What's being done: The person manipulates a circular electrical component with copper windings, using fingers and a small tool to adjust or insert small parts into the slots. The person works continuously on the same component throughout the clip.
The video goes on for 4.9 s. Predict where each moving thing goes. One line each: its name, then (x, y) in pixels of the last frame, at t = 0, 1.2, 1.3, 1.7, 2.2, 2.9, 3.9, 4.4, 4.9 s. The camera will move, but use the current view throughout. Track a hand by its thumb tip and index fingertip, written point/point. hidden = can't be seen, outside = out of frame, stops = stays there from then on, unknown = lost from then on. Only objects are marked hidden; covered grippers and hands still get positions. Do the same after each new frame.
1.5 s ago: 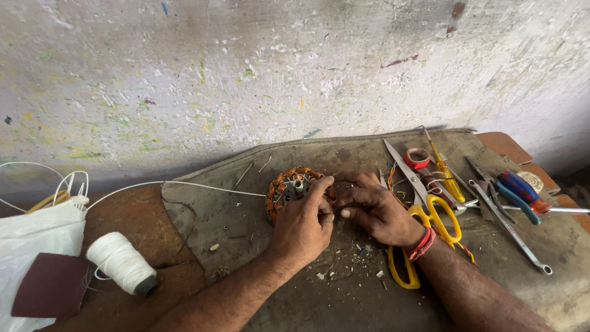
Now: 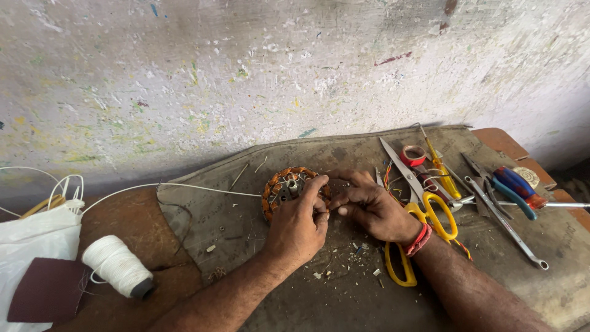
right hand: (339, 214)/(332, 209) (340, 209)/(332, 204) (337, 212)/(333, 211) (335, 217)/(330, 210) (337, 214)/(336, 205) (334, 214)/(332, 211) (345, 209)/(340, 194) (351, 209)/(338, 190) (351, 212)/(335, 189)

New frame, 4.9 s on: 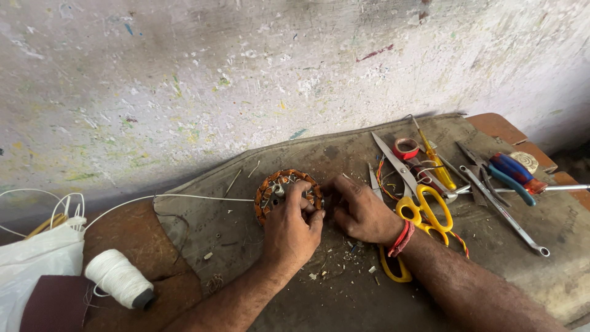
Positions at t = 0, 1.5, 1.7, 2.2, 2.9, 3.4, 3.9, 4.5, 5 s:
left hand: (320, 212)/(308, 186) (311, 224)/(328, 189) (318, 224)/(333, 195) (293, 199)/(298, 174) (297, 198)/(295, 179) (292, 200)/(293, 166) (311, 212)/(312, 201) (318, 214)/(321, 182) (319, 214)/(322, 180)
right hand: (341, 211)/(324, 189) (338, 214)/(327, 193) (334, 215)/(324, 189) (343, 209)/(328, 187) (319, 227)/(311, 214) (321, 223)/(308, 209) (328, 217)/(328, 210) (328, 216)/(328, 220) (331, 202)/(331, 214)

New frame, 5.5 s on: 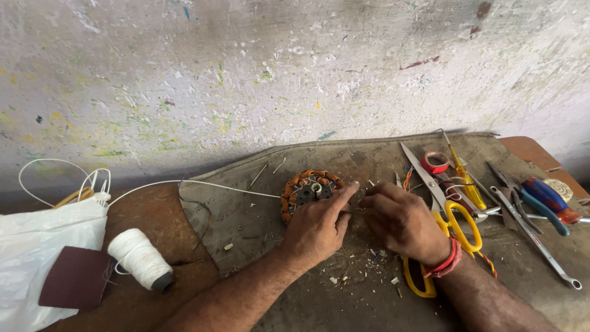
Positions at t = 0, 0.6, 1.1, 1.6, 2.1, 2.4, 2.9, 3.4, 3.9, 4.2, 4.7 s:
right hand: (367, 221)/(365, 207) (360, 210)/(357, 218) (365, 217)/(358, 208) (364, 221)/(356, 209) (360, 218)/(359, 209) (357, 216)/(359, 211) (363, 222)/(362, 213) (362, 218)/(362, 212) (362, 219)/(354, 209) (360, 218)/(357, 210) (360, 215)/(364, 211)

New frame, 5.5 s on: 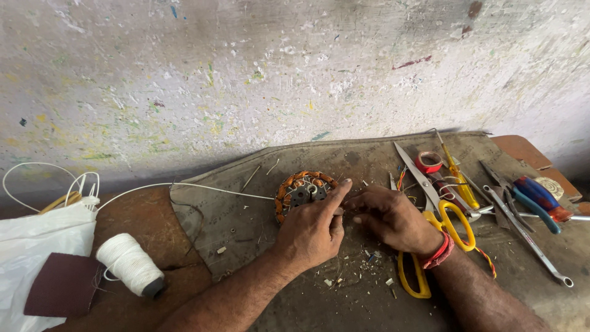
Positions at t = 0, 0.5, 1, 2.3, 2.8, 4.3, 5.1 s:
left hand: (338, 222)/(344, 179) (338, 221)/(343, 179) (336, 222)/(343, 179) (338, 222)/(343, 180) (335, 215)/(338, 182) (344, 219)/(340, 185) (350, 227)/(351, 184)

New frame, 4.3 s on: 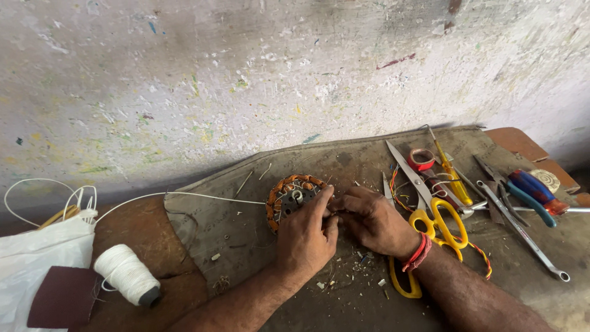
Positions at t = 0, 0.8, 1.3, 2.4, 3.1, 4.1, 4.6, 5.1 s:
left hand: (335, 220)/(329, 188) (340, 228)/(336, 187) (335, 224)/(340, 192) (309, 198)/(308, 178) (319, 202)/(313, 169) (302, 208)/(305, 197) (301, 202)/(303, 191) (306, 206)/(308, 197)
right hand: (342, 221)/(332, 208) (343, 218)/(332, 207) (341, 216)/(337, 209) (345, 211)/(344, 202) (339, 230)/(335, 218) (348, 235)/(355, 231) (340, 232)/(339, 220) (363, 234)/(389, 232)

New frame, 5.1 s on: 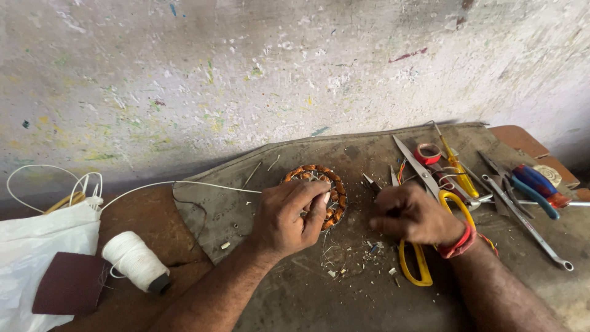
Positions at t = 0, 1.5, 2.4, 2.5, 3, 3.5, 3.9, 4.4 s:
left hand: (324, 194)/(327, 185) (336, 205)/(339, 196) (345, 215)/(350, 193) (345, 214)/(350, 192) (344, 209)/(349, 188) (352, 211)/(363, 188) (338, 203)/(343, 176) (338, 215)/(346, 171)
right hand: (373, 225)/(399, 223) (353, 215)/(353, 207) (369, 217)/(363, 213) (368, 215)/(363, 212) (379, 207)/(373, 206) (393, 180)/(392, 178) (363, 225)/(353, 198) (355, 226)/(348, 212)

